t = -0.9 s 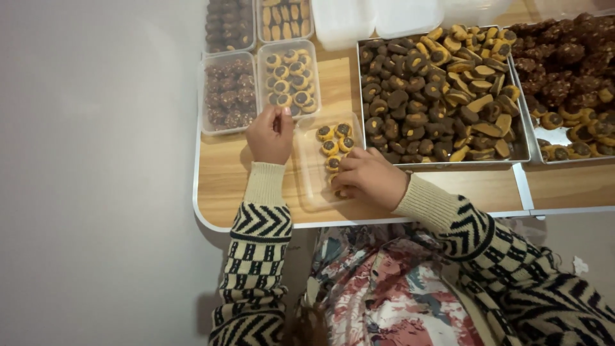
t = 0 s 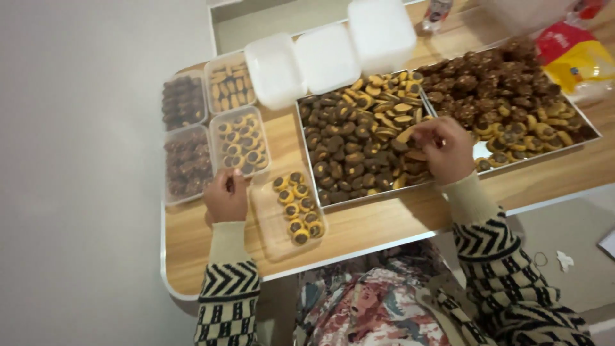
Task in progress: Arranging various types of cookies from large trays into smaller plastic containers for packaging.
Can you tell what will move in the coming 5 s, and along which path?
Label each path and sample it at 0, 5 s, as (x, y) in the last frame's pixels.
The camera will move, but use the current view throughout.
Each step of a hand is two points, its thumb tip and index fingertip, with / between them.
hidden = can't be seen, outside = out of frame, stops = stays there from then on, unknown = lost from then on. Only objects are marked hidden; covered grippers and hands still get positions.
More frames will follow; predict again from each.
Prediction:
right hand: (414, 135)/(412, 131) (408, 114)/(413, 92)

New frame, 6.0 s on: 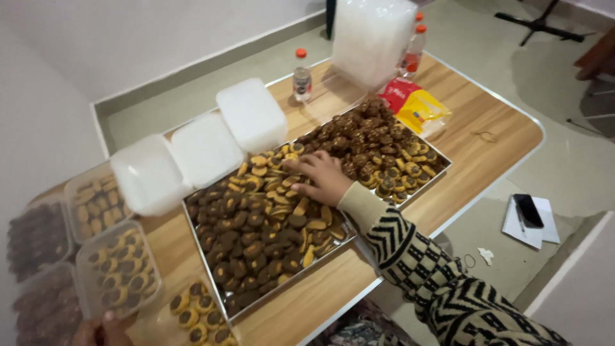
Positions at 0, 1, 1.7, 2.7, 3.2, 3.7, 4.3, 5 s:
left hand: (108, 314)/(119, 315) (105, 311)/(114, 335) (107, 312)/(114, 331) (103, 312)/(114, 334) (108, 310)/(116, 326) (114, 308)/(115, 319) (109, 308)/(121, 328) (110, 312)/(120, 334)
right hand: (292, 186)/(282, 164) (294, 174)/(287, 160) (319, 149)/(314, 142) (410, 152)/(406, 144) (399, 183)/(393, 174) (390, 182)/(398, 172) (387, 185)/(391, 174) (390, 183)/(394, 175)

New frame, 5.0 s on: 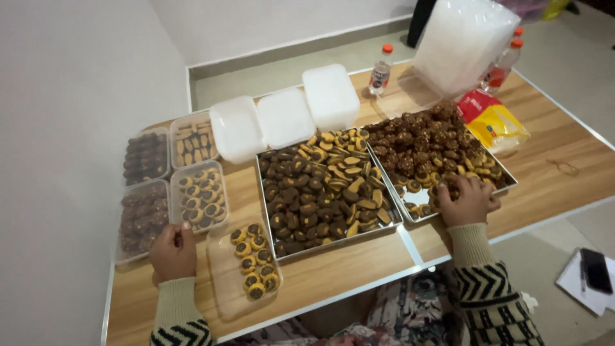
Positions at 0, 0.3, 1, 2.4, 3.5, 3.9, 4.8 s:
right hand: (443, 186)/(448, 180) (440, 189)/(445, 180) (435, 193)/(439, 184) (435, 191)/(432, 184) (447, 193)/(434, 186) (437, 191)/(435, 183) (446, 187)/(446, 176)

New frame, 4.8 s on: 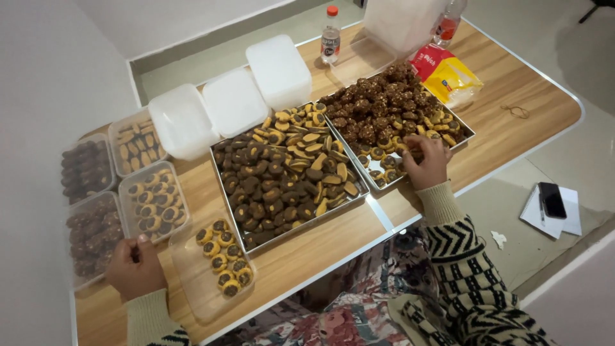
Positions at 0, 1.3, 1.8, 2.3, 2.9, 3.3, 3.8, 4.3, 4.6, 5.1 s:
right hand: (406, 152)/(405, 142) (396, 159)/(392, 154) (394, 157)/(392, 151) (395, 156)/(395, 147) (391, 158)/(387, 156) (393, 156)/(391, 153) stops

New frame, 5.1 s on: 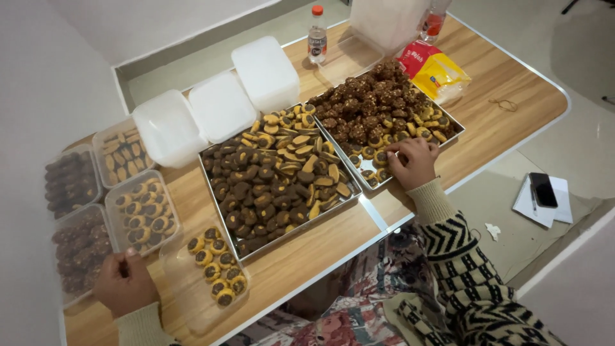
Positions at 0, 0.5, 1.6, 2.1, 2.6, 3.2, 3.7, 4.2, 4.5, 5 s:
round yellow cookie with chocolate center: hidden hidden hidden (391, 150) (230, 219) (181, 250) stops
left hand: (127, 250)/(137, 271) (126, 248)/(138, 268) (132, 251)/(135, 259) (136, 244)/(138, 251) stops
right hand: (390, 152)/(387, 153) (390, 152)/(386, 153) (382, 165)/(387, 149) (384, 155)/(386, 146) (234, 226)/(228, 212) (187, 255)/(183, 247) (199, 251)/(195, 249) (201, 240)/(200, 237) (204, 245)/(200, 237) (199, 239)/(199, 239)

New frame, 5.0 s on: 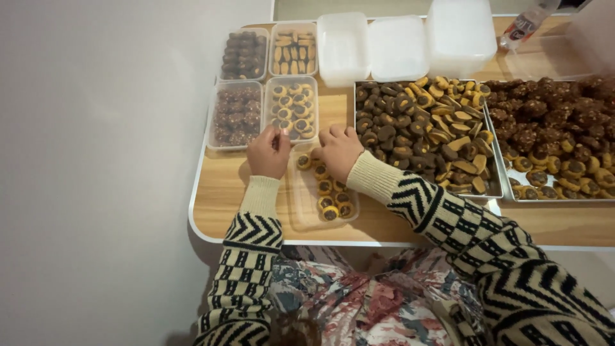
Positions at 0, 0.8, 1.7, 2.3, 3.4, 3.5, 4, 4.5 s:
left hand: (284, 132)/(280, 141) (300, 140)/(290, 146) (301, 139)/(290, 146) (302, 139)/(291, 146) (298, 135)/(288, 144) stops
right hand: (321, 157)/(320, 158) (320, 154)/(323, 156) (306, 167)/(309, 154) (300, 164)/(307, 156) (311, 158)/(308, 152) stops

